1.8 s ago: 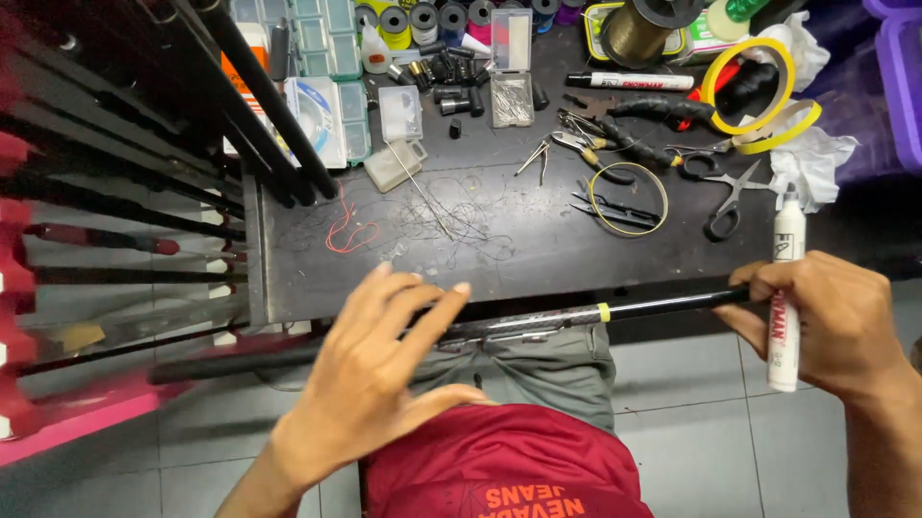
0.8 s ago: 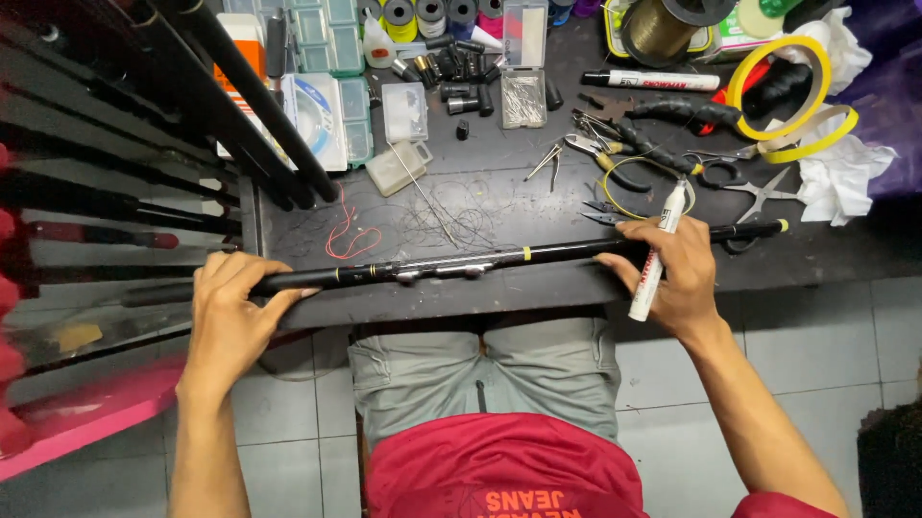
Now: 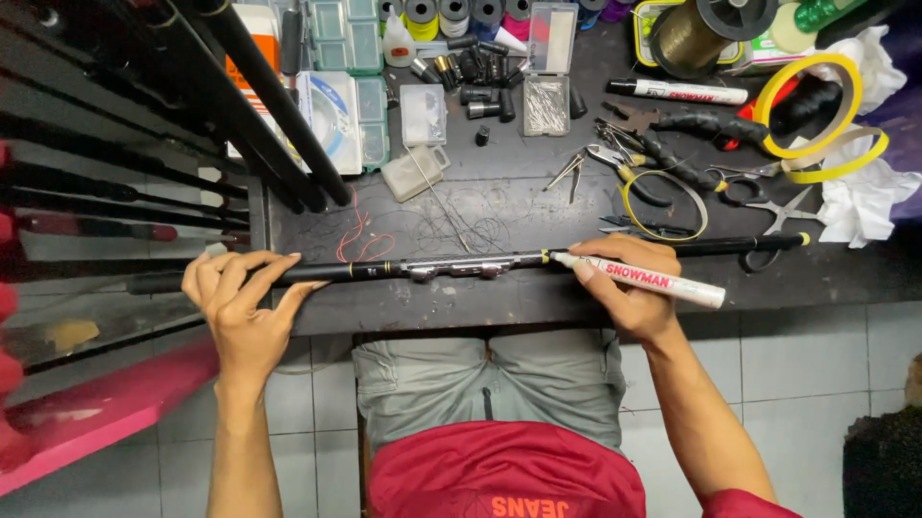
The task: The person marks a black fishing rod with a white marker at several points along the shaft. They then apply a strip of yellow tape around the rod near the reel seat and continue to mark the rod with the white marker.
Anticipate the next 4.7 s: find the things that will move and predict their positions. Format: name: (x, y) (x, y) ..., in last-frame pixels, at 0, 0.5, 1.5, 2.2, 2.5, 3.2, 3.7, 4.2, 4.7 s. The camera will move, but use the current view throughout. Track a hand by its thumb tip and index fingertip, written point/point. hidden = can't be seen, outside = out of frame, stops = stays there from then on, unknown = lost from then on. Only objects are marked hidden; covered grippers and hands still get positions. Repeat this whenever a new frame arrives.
white marker: (638, 278) (645, 265) (632, 266) (633, 261) (633, 261) (637, 230) (627, 245) (628, 251) (626, 254)
right hand: (576, 263)/(571, 251) (577, 246)/(575, 244) (569, 239)/(569, 254) (571, 233)/(571, 252) (573, 233)/(573, 252) (562, 237)/(563, 235) stops

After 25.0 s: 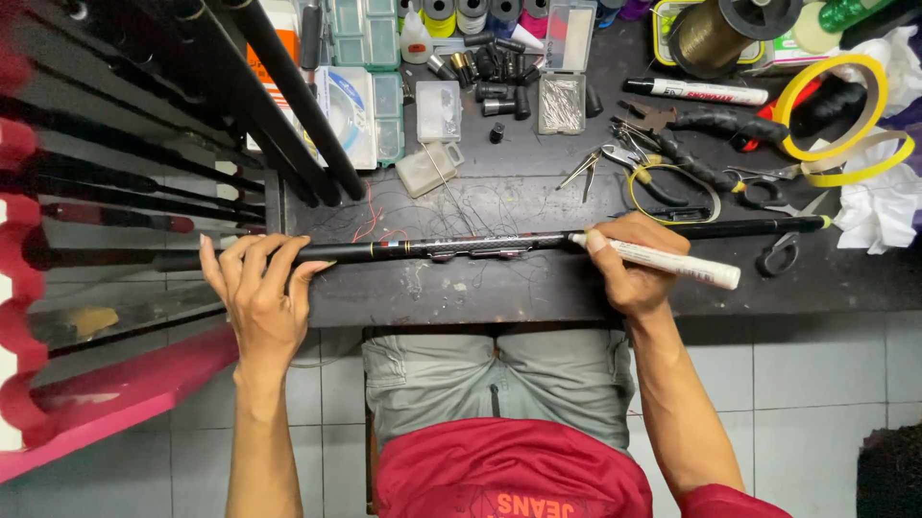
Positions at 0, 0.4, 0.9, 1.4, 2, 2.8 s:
black fishing rod: (488, 245) (498, 247) (497, 258) (517, 300) (572, 329) (468, 369)
white marker: (657, 258) (695, 280) (745, 280) (774, 294) (872, 309) (689, 300)
left hand: (325, 259)/(305, 239) (322, 262)/(312, 243) (293, 274)/(292, 261) (298, 338)/(295, 317) (359, 377)/(351, 350) (430, 437)/(378, 390)
right hand: (584, 232)/(588, 239) (668, 237)/(668, 216) (662, 274)/(722, 237) (730, 270)/(757, 257) (800, 286)/(845, 268) (631, 294)/(657, 269)

